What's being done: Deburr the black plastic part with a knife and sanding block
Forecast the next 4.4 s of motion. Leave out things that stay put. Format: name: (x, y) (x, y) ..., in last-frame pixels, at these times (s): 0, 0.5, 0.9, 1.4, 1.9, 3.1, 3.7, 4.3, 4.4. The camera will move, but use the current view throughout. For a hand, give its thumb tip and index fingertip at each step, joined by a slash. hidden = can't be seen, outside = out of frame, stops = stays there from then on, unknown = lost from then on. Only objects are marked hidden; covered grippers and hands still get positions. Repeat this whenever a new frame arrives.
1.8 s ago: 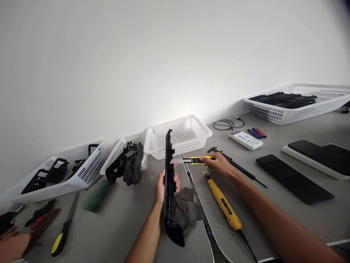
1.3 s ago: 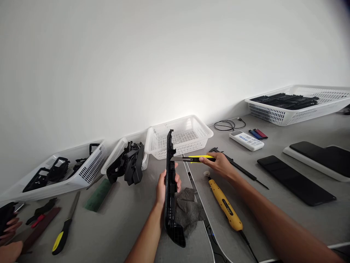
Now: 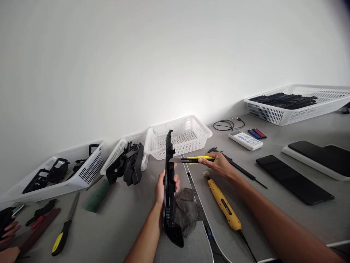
yellow and black utility knife: (194, 159) (195, 158) (198, 153) (197, 152) (193, 156) (200, 148) (198, 147) (193, 154) (195, 151)
left hand: (166, 169)/(175, 163) (166, 169)/(176, 164) (166, 169)/(174, 161) (167, 170)/(176, 162) (168, 171)/(176, 161) (175, 174)/(182, 174) (174, 173)/(180, 176) (173, 173)/(179, 173) (173, 173)/(180, 168)
right hand: (198, 160)/(206, 166) (198, 159)/(210, 165) (203, 152)/(212, 161) (202, 152)/(210, 161) (197, 158)/(207, 166) (204, 150)/(212, 158) (204, 151)/(209, 158) (200, 157)/(206, 163) (202, 155)/(207, 161)

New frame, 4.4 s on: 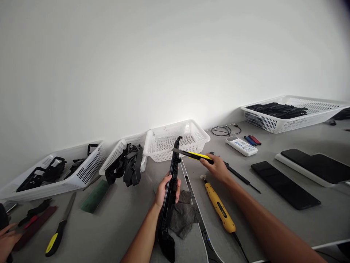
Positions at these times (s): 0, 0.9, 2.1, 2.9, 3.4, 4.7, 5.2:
long black plastic part: (171, 193) (172, 187) (175, 166) (175, 164) (175, 158) (175, 160) (172, 161)
yellow and black utility knife: (194, 155) (190, 159) (199, 150) (191, 157) (191, 160) (193, 174) (194, 171)
left hand: (172, 175)/(179, 170) (170, 174)/(178, 174) (181, 181)/(179, 174) (185, 183)/(184, 180) (181, 177)/(179, 170) (183, 179)/(182, 179) (185, 184)/(183, 179)
right hand: (200, 158)/(205, 164) (197, 161)/(201, 167) (205, 154)/(210, 161) (198, 160)/(202, 165) (199, 164)/(199, 166) (203, 177)/(202, 168) (199, 174)/(206, 172)

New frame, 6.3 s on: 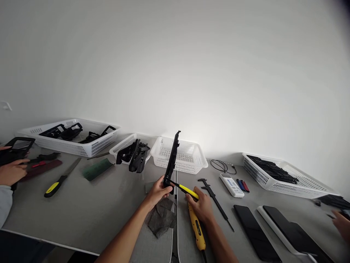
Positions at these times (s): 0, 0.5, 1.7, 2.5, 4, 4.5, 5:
long black plastic part: (171, 164) (172, 164) (167, 160) (168, 160) (170, 165) (169, 169) (168, 171)
left hand: (174, 188)/(173, 179) (174, 189)/(172, 182) (168, 182)/(167, 177) (170, 184)/(168, 177) (167, 180)/(169, 184) (170, 183)/(172, 184) (171, 183)/(172, 185)

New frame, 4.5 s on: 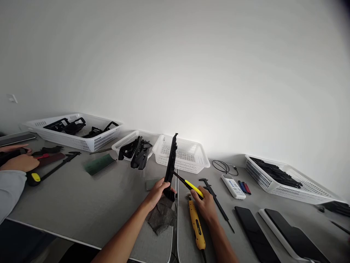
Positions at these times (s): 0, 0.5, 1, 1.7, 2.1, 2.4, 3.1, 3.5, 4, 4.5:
long black plastic part: (171, 167) (170, 168) (169, 170) (171, 176) (169, 179) (171, 182) stops
left hand: (171, 181)/(173, 181) (172, 181)/(173, 183) (172, 183)/(172, 183) (172, 182)/(173, 184) (172, 184)/(173, 184) stops

